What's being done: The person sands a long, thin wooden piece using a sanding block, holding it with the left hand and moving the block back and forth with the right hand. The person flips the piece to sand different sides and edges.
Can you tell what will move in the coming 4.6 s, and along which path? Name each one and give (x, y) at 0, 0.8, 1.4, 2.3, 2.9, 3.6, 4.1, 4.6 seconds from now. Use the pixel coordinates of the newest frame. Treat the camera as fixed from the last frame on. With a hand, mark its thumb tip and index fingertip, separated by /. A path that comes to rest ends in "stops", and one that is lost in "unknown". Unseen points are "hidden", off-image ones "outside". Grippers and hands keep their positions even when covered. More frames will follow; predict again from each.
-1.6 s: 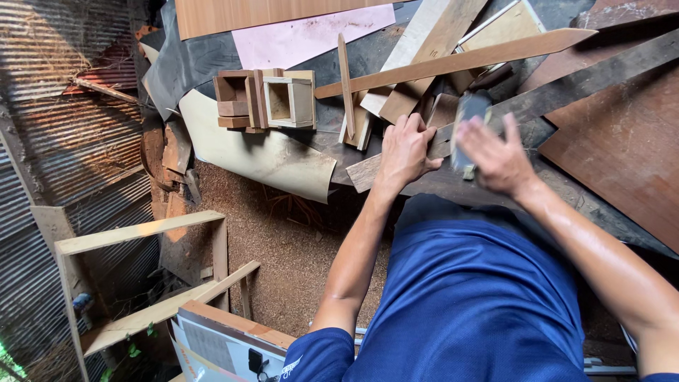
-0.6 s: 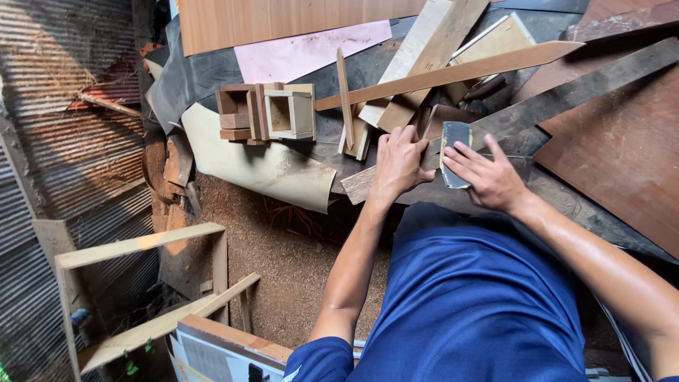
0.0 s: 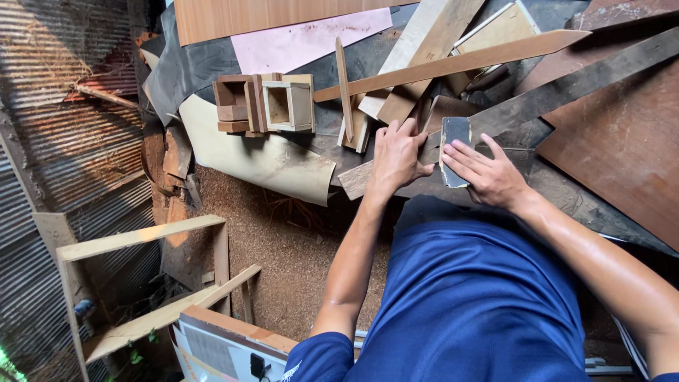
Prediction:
dark gray sanding block: (456, 152) (494, 115) (486, 122) (465, 144) (508, 112) (516, 105) (444, 152) (512, 90)
right hand: (476, 167)/(450, 150) (493, 141)/(474, 124) (489, 142)/(471, 126) (487, 158)/(466, 137) (503, 137)/(486, 113) (506, 136)/(494, 106) (455, 163)/(434, 149) (522, 120)/(520, 93)

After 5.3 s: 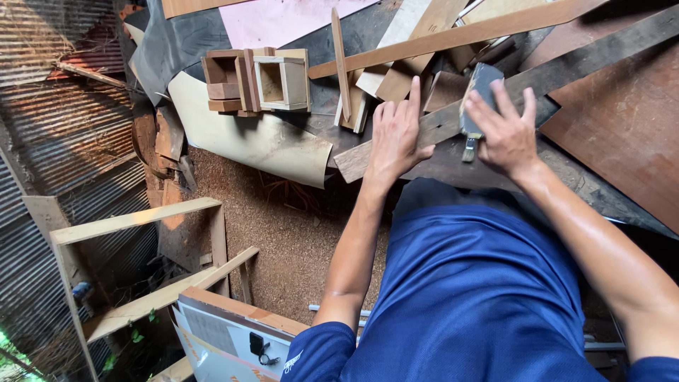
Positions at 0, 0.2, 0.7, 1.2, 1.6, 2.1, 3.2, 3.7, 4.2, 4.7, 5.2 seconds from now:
long dark weathered wooden plank: (513, 90) (516, 91) (517, 88) (516, 90) (514, 89) (506, 93) (504, 96) (507, 93) (501, 96) (498, 99) (496, 99)
dark gray sanding block: (481, 101) (456, 113) (457, 132) (504, 87) (509, 88) (459, 131) (482, 107) (496, 95) (476, 99) (470, 103) (471, 106)
left hand: (432, 154)/(412, 77) (433, 154)/(414, 78) (433, 155)/(418, 79) (430, 155)/(423, 119) (428, 156)/(422, 118) (422, 158)/(420, 118) (420, 160)/(417, 119) (420, 157)/(417, 118) (416, 159)/(413, 120) (413, 162)/(410, 124) (443, 125)/(448, 100)
right hand: (473, 128)/(466, 101) (464, 142)/(446, 117) (468, 159)/(445, 139) (497, 107)/(492, 85) (497, 120)/(494, 89) (479, 155)/(454, 136) (488, 129)/(472, 107) (485, 133)/(486, 93) (485, 120)/(465, 92) (475, 126)/(452, 99) (481, 135)/(454, 99)

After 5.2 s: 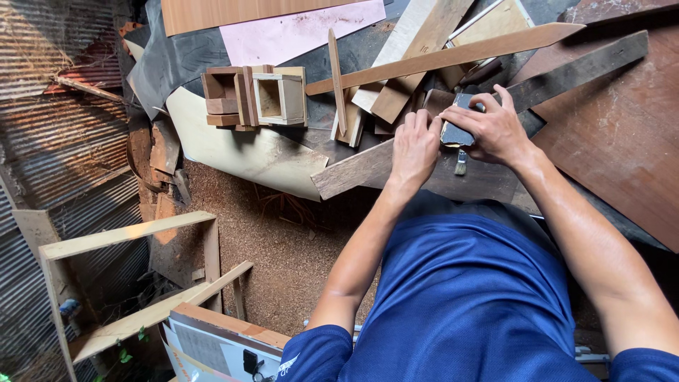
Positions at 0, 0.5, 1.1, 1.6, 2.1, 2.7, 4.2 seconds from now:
long dark weathered wooden plank: (483, 115) (463, 131) (451, 134) stops
dark gray sanding block: (459, 121) (450, 135) (438, 152) (456, 135) (435, 158) (476, 117) (441, 145)
left hand: (433, 138)/(438, 115) (428, 169)/(422, 139) (420, 172)/(408, 143) stops
right hand: (469, 149)/(443, 114) (459, 159)/(431, 126) (452, 183)/(428, 150) (457, 162)/(445, 133) (451, 182)/(426, 161) (481, 146)/(463, 115) (454, 168)/(430, 146)

